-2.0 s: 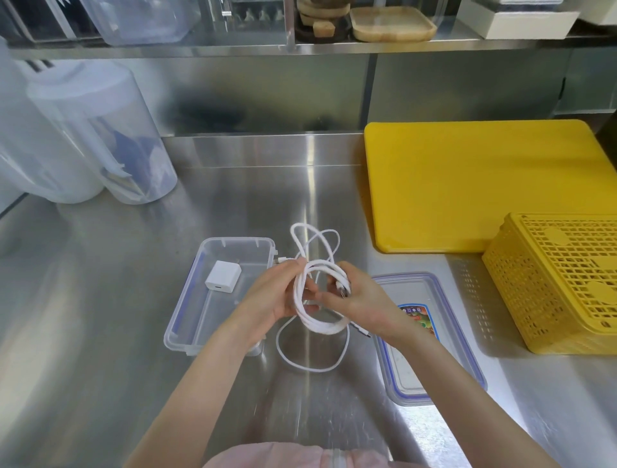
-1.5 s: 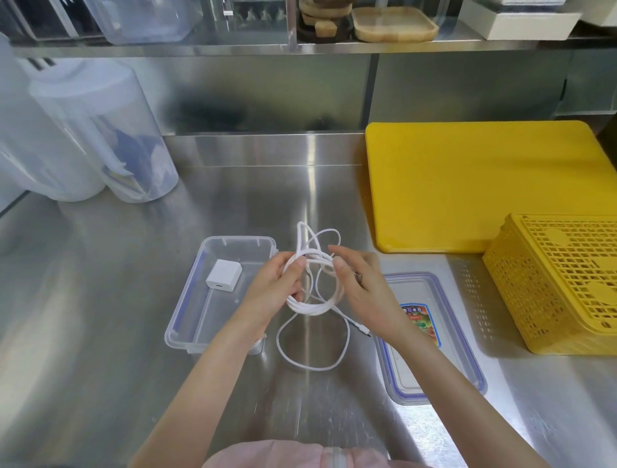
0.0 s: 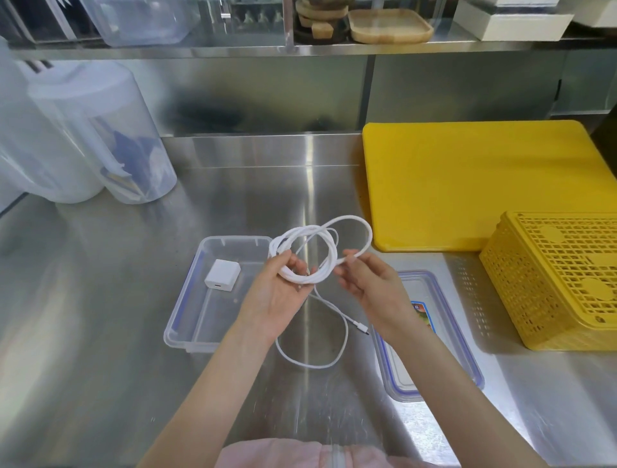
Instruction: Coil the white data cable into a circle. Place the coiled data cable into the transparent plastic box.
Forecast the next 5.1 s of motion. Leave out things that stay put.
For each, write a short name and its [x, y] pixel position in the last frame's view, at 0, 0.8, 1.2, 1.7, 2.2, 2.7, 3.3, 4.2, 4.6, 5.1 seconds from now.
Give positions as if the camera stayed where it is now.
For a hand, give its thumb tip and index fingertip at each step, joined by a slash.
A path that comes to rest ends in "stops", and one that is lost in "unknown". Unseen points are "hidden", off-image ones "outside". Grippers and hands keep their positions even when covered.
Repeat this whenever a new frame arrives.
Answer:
thick white data cable: [308, 253] [332, 288] [322, 285] [321, 277] [297, 268] [287, 265] [290, 270] [216, 283] [216, 300] [236, 320]
left hand: [295, 251]/[291, 253] [322, 280]/[332, 290] [320, 261]/[329, 278] [311, 255]/[318, 271] [276, 246]/[285, 263] [265, 246]/[263, 263] [278, 251]/[276, 265] [197, 283]/[195, 282] [194, 301]/[199, 299] [210, 321]/[211, 317]
right hand: [348, 256]/[341, 253] [338, 276]/[326, 272] [326, 286]/[325, 279] [324, 289]/[322, 277] [327, 277]/[334, 303] [324, 291]/[310, 287] [307, 285]/[304, 286] [243, 276]/[245, 269] [244, 299]/[246, 292] [264, 302]/[259, 295]

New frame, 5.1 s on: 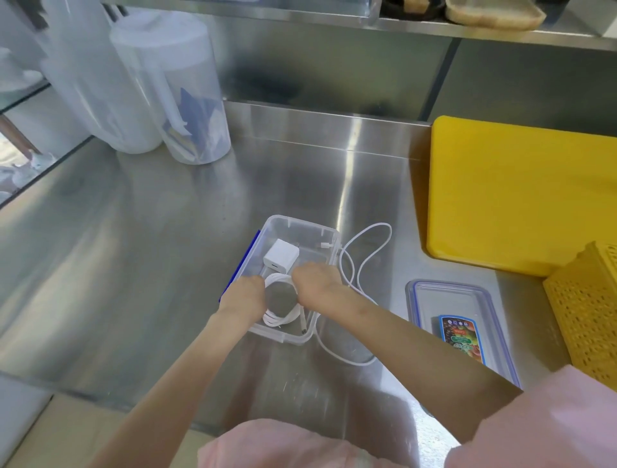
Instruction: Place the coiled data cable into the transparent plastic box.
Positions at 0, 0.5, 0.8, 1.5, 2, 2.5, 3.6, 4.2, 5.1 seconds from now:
thick white data cable: [281, 299] [286, 307] [295, 308] [331, 312] stops
thin white USB data cable: [355, 290] [355, 290] [355, 290] [356, 293] [375, 281] [387, 271] [417, 250] [410, 254] [403, 258]
left hand: [251, 293]/[251, 290] [256, 298]/[250, 295] [275, 278]/[272, 269] [358, 296]/[359, 291] [375, 246]/[378, 247] [379, 263]/[382, 245] [368, 236]/[387, 250] [356, 223]/[369, 225] [376, 226]/[389, 219]
right hand: [307, 286]/[302, 278] [302, 269]/[295, 268] [315, 264]/[307, 258] [377, 310]/[382, 308] [402, 279]/[402, 290] [417, 268]/[413, 277] [454, 234]/[441, 223] [397, 252]/[391, 251] [371, 273]/[364, 281]

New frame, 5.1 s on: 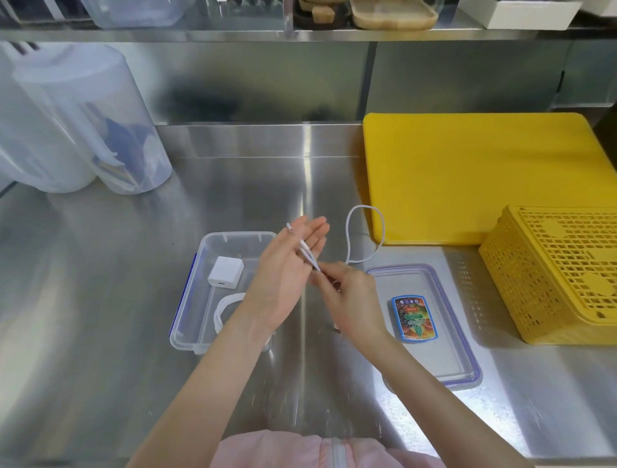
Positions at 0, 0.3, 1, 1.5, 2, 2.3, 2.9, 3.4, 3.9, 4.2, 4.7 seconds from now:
thin white USB data cable: [333, 251] [330, 250] [305, 255] [283, 251] [306, 260] [310, 276] [304, 265] [305, 261] [314, 276] [315, 288] [315, 281]
left hand: [305, 226]/[317, 217] [300, 226]/[322, 225] [257, 196]/[282, 207] [240, 191]/[264, 207] [291, 230]/[296, 256] [301, 240]/[317, 263] [271, 228]/[278, 245] [268, 221]/[278, 239] [296, 231]/[305, 257] [303, 233]/[311, 258] [295, 225]/[304, 251]
right hand: [314, 271]/[310, 279] [308, 268]/[304, 267] [312, 278]/[319, 298] [352, 276]/[351, 286] [347, 252]/[334, 265] [315, 265]/[298, 268] [311, 281]/[300, 284] [327, 253]/[325, 265] [335, 243]/[326, 228] [338, 251]/[319, 228] [332, 251]/[317, 250]

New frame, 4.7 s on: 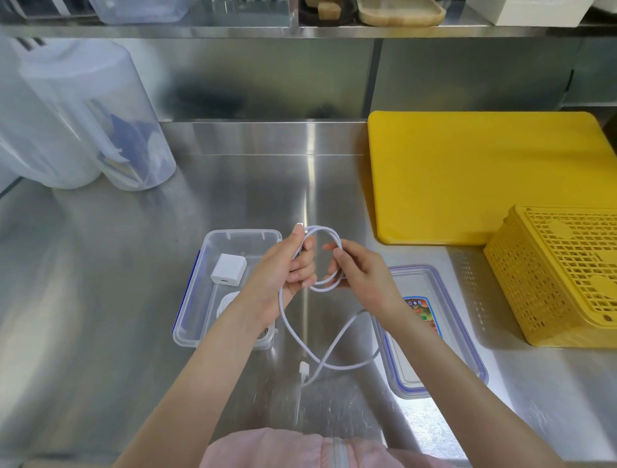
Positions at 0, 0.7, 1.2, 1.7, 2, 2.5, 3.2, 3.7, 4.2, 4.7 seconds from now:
thin white USB data cable: [318, 280] [270, 235] [287, 265] [284, 266] [288, 275] [313, 270] [314, 287] [294, 256] [300, 264] [294, 270]
left hand: [299, 223]/[308, 250] [227, 193]/[250, 205] [257, 228]/[265, 245] [253, 221]/[257, 244] [273, 233]/[277, 258] [306, 253]/[315, 268] [298, 248]/[311, 253] [267, 240]/[268, 246] [274, 245]/[274, 256] [262, 246]/[266, 258]
right hand: [336, 250]/[320, 249] [321, 343]/[309, 335] [398, 253]/[396, 247] [376, 250]/[368, 255] [359, 243]/[344, 253] [347, 244]/[327, 236] [311, 262]/[305, 267] [353, 252]/[343, 266] [369, 261]/[375, 277] [362, 261]/[369, 265]

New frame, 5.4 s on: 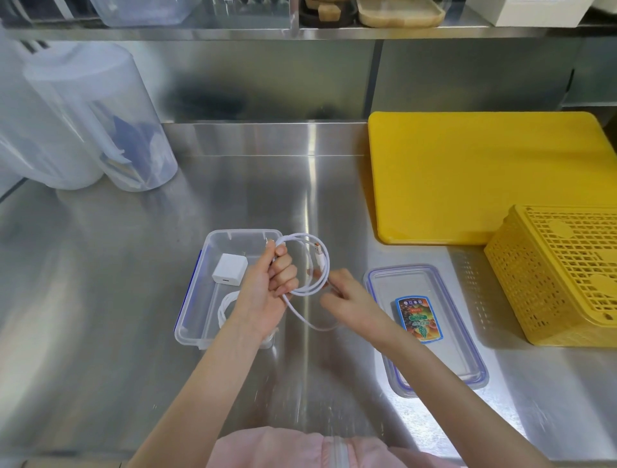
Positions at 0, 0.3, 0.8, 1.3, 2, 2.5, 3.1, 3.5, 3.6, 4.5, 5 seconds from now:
thin white USB data cable: [303, 269] [296, 256] [309, 268] [322, 277] [324, 268] [324, 270] [327, 277] [303, 271] [301, 270] [329, 297] [323, 289]
left hand: [273, 241]/[278, 255] [264, 231]/[270, 246] [276, 237]/[286, 255] [292, 243]/[301, 263] [297, 233]/[307, 252] [296, 236]/[306, 256] [301, 241]/[309, 259] [273, 245]/[280, 258] [273, 243]/[278, 257] [328, 266]/[323, 287] [321, 256]/[311, 273]
right hand: [323, 292]/[309, 285] [338, 277]/[320, 273] [316, 282]/[307, 274] [342, 241]/[339, 237] [332, 249]/[333, 280] [324, 263]/[317, 286] [323, 258]/[332, 280] [385, 235]/[355, 247] [410, 232]/[380, 241] [343, 256]/[334, 264] [343, 285]/[339, 282]

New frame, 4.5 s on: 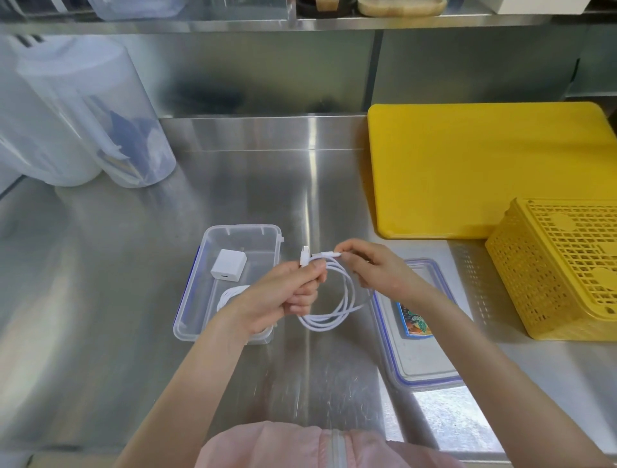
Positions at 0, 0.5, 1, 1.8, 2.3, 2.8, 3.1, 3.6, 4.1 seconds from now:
thin white USB data cable: [327, 292] [321, 284] [326, 276] [322, 315] [329, 306] [322, 295] [325, 290] [339, 282] [308, 286]
left hand: [325, 261]/[320, 283] [319, 251]/[309, 268] [311, 256]/[318, 262] [332, 293]/[336, 278] [338, 279]/[342, 257] [310, 256]/[310, 259] [321, 259]/[324, 253] [326, 268]/[334, 266] [300, 257]/[312, 267]
right hand: [341, 251]/[332, 259] [341, 280]/[336, 278] [352, 240]/[329, 256] [324, 257]/[317, 263] [327, 244]/[319, 264] [325, 259]/[320, 253] [334, 255]/[330, 253] [345, 240]/[339, 252] [326, 263]/[321, 268]

